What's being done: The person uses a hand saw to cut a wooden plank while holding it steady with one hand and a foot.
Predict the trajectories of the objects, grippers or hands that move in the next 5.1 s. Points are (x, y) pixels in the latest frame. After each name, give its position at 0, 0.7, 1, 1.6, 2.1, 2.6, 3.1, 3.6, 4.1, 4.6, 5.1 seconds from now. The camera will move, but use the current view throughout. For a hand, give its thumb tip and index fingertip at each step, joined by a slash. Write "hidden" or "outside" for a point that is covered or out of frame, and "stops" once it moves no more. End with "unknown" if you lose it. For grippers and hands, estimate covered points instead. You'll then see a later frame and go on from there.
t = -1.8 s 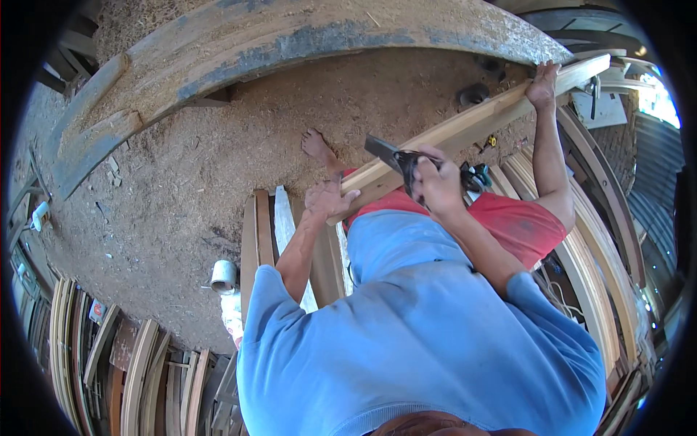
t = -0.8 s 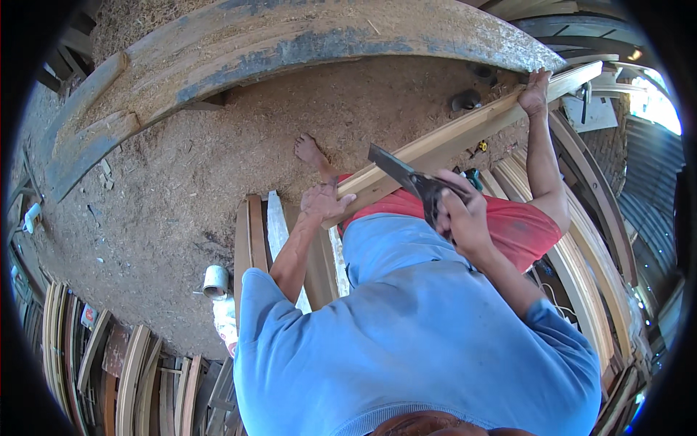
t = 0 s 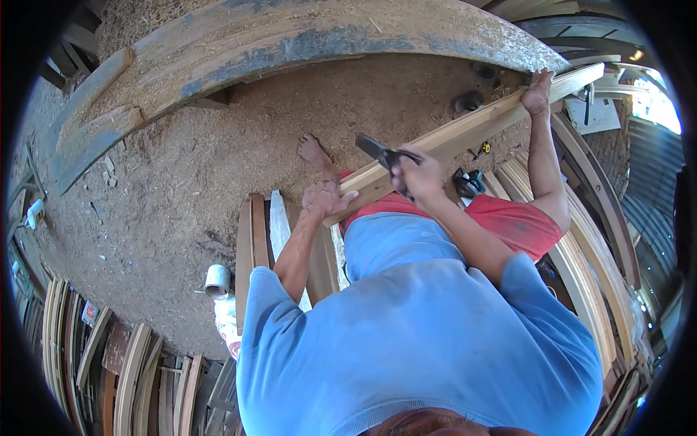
hand saw with black handle: (386, 157) (381, 152) (393, 157) (415, 176) (421, 189) (391, 159) (391, 160) (395, 162) (391, 145) (549, 146) (566, 127)
long pale wooden plank: (460, 135) (457, 135) (459, 134) (458, 131) (458, 134) (459, 134) (459, 135) (459, 134) (469, 119) (495, 111) (474, 55)
left hand: (357, 196)/(335, 182) (355, 195)/(332, 181) (355, 194)/(332, 180) (354, 192)/(332, 176) (354, 192)/(330, 184) (353, 193)/(330, 181) (354, 191)/(331, 182) (352, 189)/(329, 181) (345, 181)/(332, 163) (335, 165)/(319, 164) (298, 76)/(255, 78)
right hand: (400, 159)/(400, 148) (396, 144)/(395, 138) (414, 147)/(411, 139) (439, 176)/(434, 164) (441, 191)/(435, 178) (407, 151)/(404, 144) (407, 156)/(401, 149) (411, 160)/(405, 152) (398, 147)/(395, 137) (526, 183)/(534, 167) (549, 145)/(555, 136)

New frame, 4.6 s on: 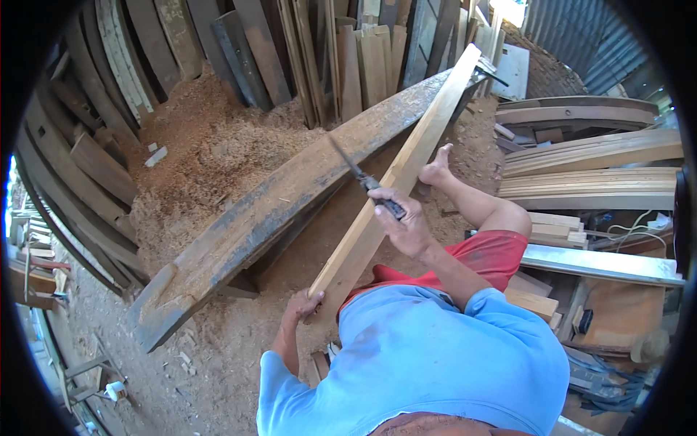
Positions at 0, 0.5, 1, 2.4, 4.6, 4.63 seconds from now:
hand saw with black handle: (364, 179) (406, 140) (381, 127) (369, 281) (240, 139) (241, 139)
long pale wooden plank: (400, 177) (354, 160) (343, 154) (346, 121) (312, 138) (311, 138)
left hand: (326, 293)/(320, 299) (265, 253)/(249, 264) (268, 262)/(237, 232) (253, 239)/(232, 209) (265, 203)/(257, 194) (265, 203)/(257, 193)
right hand: (377, 211)/(372, 197) (408, 163)/(406, 154) (387, 144)/(385, 136) (347, 266)/(350, 269) (248, 119)/(258, 129) (248, 120)/(258, 130)

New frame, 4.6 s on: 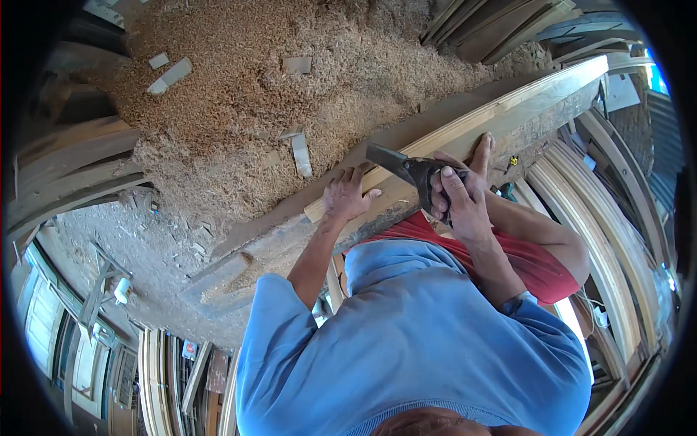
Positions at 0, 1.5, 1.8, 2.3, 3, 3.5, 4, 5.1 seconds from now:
hand saw with black handle: (412, 170) (402, 166) (394, 162) (393, 160) (390, 162) (401, 171) stops
left hand: (378, 192)/(364, 164) (381, 194)/(370, 163) (379, 194)/(368, 162) (380, 194)/(367, 163) (357, 198)/(342, 184) (356, 197)/(343, 174) stops
right hand: (447, 169)/(436, 156) (427, 168)/(425, 156) (415, 160)/(415, 150) (415, 157)/(415, 149) (414, 159)/(414, 151) (425, 172)/(424, 159) (417, 173)/(415, 161) (431, 162)/(425, 155)

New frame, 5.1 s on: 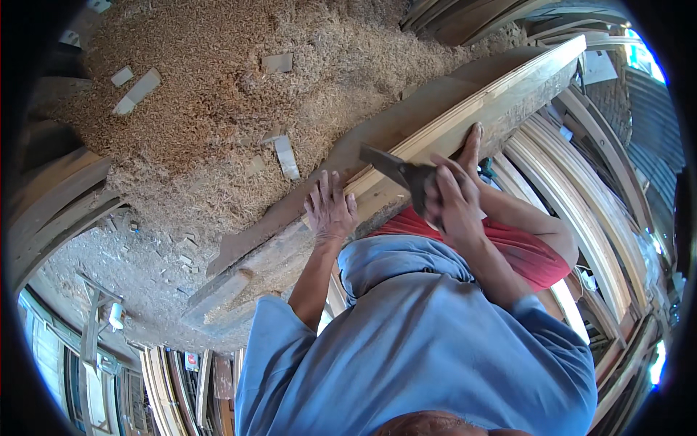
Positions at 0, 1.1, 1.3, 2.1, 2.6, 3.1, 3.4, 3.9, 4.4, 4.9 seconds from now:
hand saw with black handle: (406, 174) (386, 163) (399, 170) (383, 160) (402, 175) (410, 182) (383, 161) (404, 171) (408, 180) (412, 189)
right hand: (438, 167)/(427, 157) (415, 152)/(407, 150) (425, 158)/(416, 154) (403, 153)/(397, 162) (425, 166)/(414, 164) (432, 173)/(423, 167) (405, 158)/(399, 154) (424, 158)/(415, 156) (426, 171)/(417, 169) (431, 188)/(424, 178)

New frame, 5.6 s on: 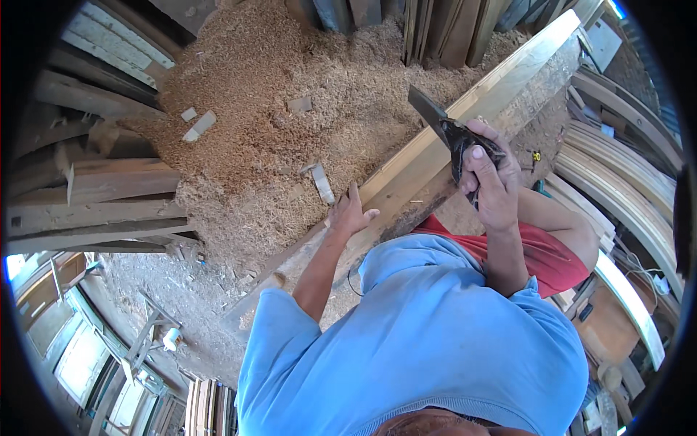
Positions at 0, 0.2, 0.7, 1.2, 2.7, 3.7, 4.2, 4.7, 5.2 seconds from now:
hand saw with black handle: (449, 130) (470, 132) (484, 127) (467, 125) (432, 128) (417, 106) (419, 130) (406, 143) (410, 195)
long pale wooden plank: (444, 140) (449, 136) (457, 136) (460, 153) (480, 124) (483, 120) (483, 120) (478, 124) (486, 147)
left hand: (378, 210)/(352, 185) (376, 214)/(352, 186) (378, 230)/(374, 215) (401, 244)/(399, 225) (394, 246)/(397, 216) (367, 267)/(364, 241) (365, 263)/(362, 241) (363, 281)/(356, 256) (364, 296)/(360, 279)
right hand: (475, 146)/(470, 125) (498, 150)/(492, 127) (502, 146)/(502, 126) (460, 142)/(463, 127) (431, 137)/(437, 124) (423, 124)/(428, 123) (420, 154)/(423, 149) (404, 176)/(406, 172) (417, 224)/(415, 218)

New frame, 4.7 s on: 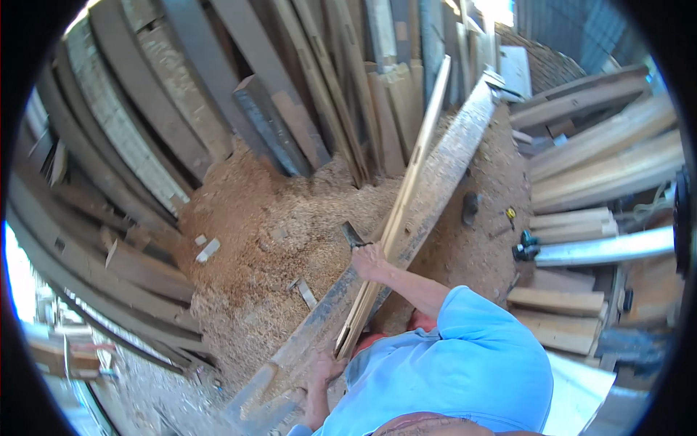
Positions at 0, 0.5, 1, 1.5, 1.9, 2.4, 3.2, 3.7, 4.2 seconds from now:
hand saw with black handle: (355, 239) (367, 277) stops
long pale wooden plank: (402, 202) (422, 218) (394, 270) (393, 279) stops
left hand: (346, 360)/(338, 341) (355, 378)/(346, 361) (357, 374)/(342, 360) (362, 371)/(342, 358) (363, 371)/(341, 358) (361, 371)/(340, 358) (359, 372)/(341, 358) (371, 367)/(343, 354) (372, 347)/(335, 345)
right hand: (361, 264)/(363, 262) (383, 300)/(381, 296) (399, 301)/(396, 290) (396, 300)/(395, 286) (393, 301)/(392, 287) stops

